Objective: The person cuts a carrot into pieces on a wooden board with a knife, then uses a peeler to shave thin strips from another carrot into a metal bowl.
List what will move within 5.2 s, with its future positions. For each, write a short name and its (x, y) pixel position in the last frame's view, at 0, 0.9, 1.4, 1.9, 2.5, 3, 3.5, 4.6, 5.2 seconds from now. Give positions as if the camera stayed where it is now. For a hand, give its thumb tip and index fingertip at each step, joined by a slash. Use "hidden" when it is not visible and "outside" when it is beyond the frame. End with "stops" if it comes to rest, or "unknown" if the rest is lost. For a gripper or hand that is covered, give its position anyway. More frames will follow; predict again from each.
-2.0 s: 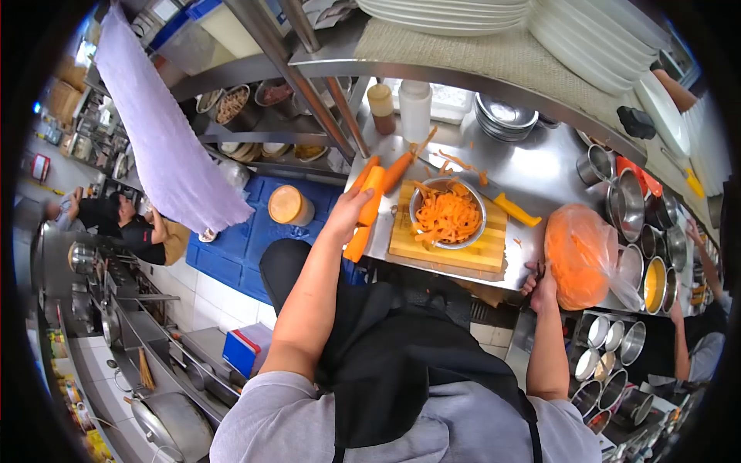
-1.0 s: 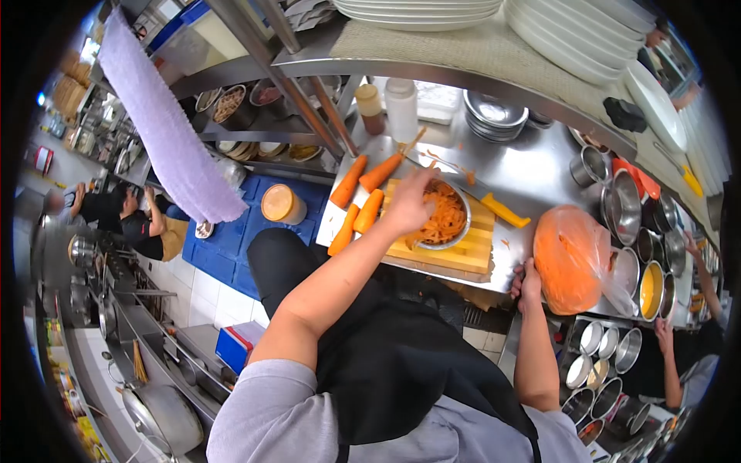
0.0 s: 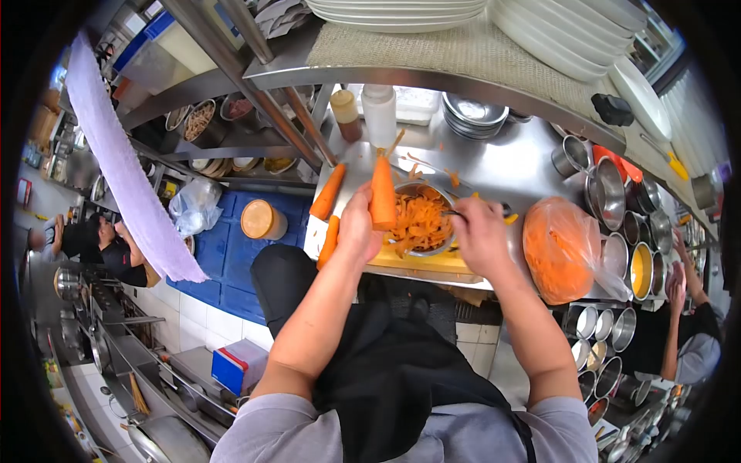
large thick carrot: (383, 192) (395, 221) (382, 213) (384, 212) (379, 219) (383, 218) (390, 225) (385, 215) (379, 214)
black-handled peeler: (475, 212) (430, 158) (412, 185) (399, 201) (423, 184) (393, 220) (457, 181) (465, 165) (414, 211)
left hand: (368, 190)/(381, 178) (372, 214)/(394, 201) (366, 204)/(383, 194) (364, 208)/(381, 198) (358, 209)/(377, 206) (363, 218)/(378, 209) (376, 216)/(393, 213) (364, 208)/(382, 205) (361, 208)/(375, 205)
right hand: (454, 219)/(455, 208) (419, 172)/(419, 170) (389, 201)/(392, 198) (379, 221)/(377, 213) (402, 192)/(404, 190) (375, 233)/(373, 227) (437, 181)/(442, 183) (443, 169)/(445, 170) (390, 219)/(395, 218)

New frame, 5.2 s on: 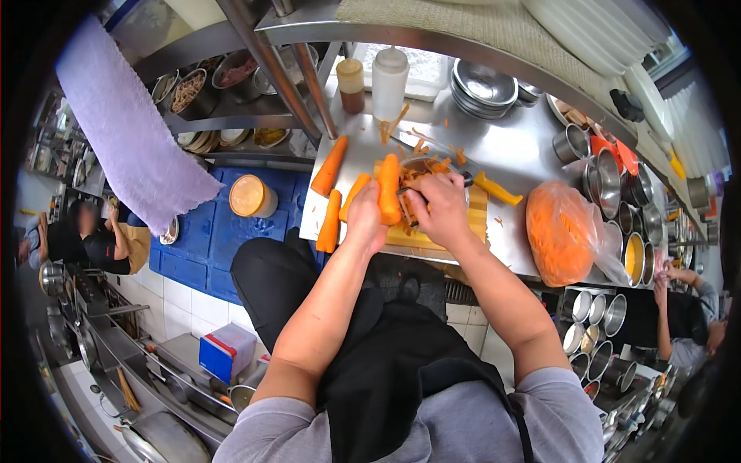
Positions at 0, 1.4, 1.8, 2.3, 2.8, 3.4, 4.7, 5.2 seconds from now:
large thick carrot: (389, 189) (386, 189) (395, 199) (394, 191) (404, 188) (407, 189) (412, 194) (390, 187)
black-handled peeler: (435, 185) (423, 180) (424, 180) (461, 167) (430, 194) (477, 158) (477, 146) (444, 178)
left hand: (373, 181)/(387, 178) (372, 180)/(388, 180) (377, 189)/(393, 184) (386, 186)/(396, 183) (393, 193)/(403, 182) (392, 182)/(406, 178) (390, 185)/(405, 187) (378, 183)/(390, 176)
right hand: (410, 192)/(415, 192) (399, 192)/(402, 189) (398, 197)/(403, 197) (438, 167)/(441, 168) (408, 209)/(412, 205) (459, 155)/(463, 157) (453, 152)/(457, 153) (420, 179)/(424, 180)

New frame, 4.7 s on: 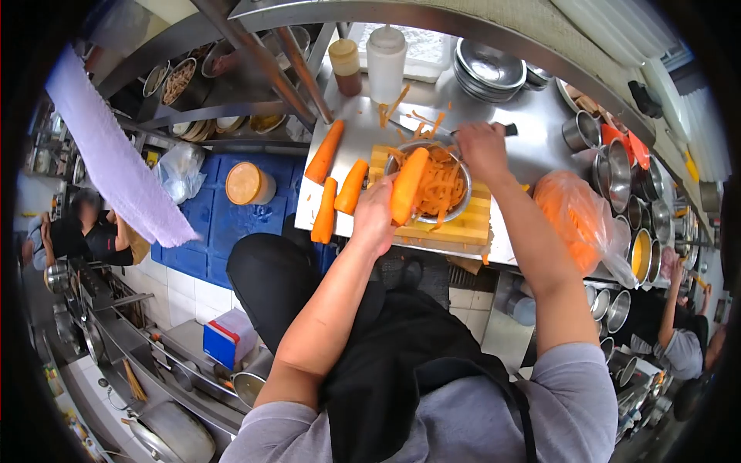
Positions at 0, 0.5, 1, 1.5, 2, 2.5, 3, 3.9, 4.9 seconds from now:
large thick carrot: (409, 185) (386, 177) (389, 182) (402, 198) (390, 177) (393, 178) (416, 187) (405, 173) (385, 174)
black-handled peeler: (482, 132) (444, 169) (449, 165) (439, 147) (444, 162) (449, 164) (476, 124) (424, 176) (424, 180)
left hand: (384, 176)/(402, 177) (372, 173)/(386, 165) (373, 175)/(384, 164) (384, 188)/(402, 180) (381, 170)/(395, 168) (380, 175)/(395, 165) (399, 181)/(413, 172) (391, 179)/(399, 162) (377, 177)/(387, 170)
right hand: (455, 139)/(459, 139) (417, 170)/(422, 170) (423, 171)/(427, 169) (419, 165)/(421, 165) (415, 169)/(420, 168) (420, 179)/(424, 175) (451, 133)/(452, 133) (403, 196)/(408, 191) (396, 192)/(400, 188)

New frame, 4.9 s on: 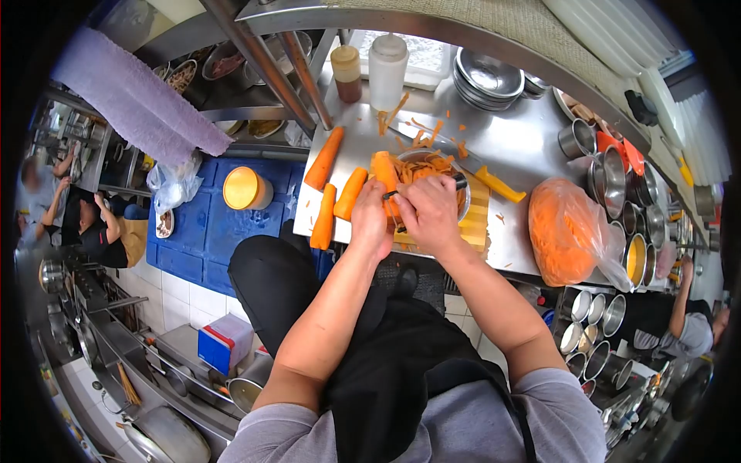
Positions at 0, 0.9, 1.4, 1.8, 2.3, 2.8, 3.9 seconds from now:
large thick carrot: (386, 181) (401, 181) (398, 195) (401, 191) (418, 206) (383, 185) (399, 195)
black-handled peeler: (425, 188) (423, 185) (476, 155) (451, 190) (469, 148) (435, 183) (429, 182)
left hand: (378, 184)/(388, 177) (383, 179)/(401, 175) (389, 187)/(404, 187) (386, 186)/(402, 177) (401, 198)/(417, 189) (367, 180)/(374, 168) (383, 192)/(397, 179)
right hand: (398, 199)/(402, 195) (401, 203)/(404, 200) (452, 155)/(458, 156) (426, 198)/(429, 192) (444, 154)/(448, 153) (413, 188)/(416, 187) (402, 201)/(406, 198)

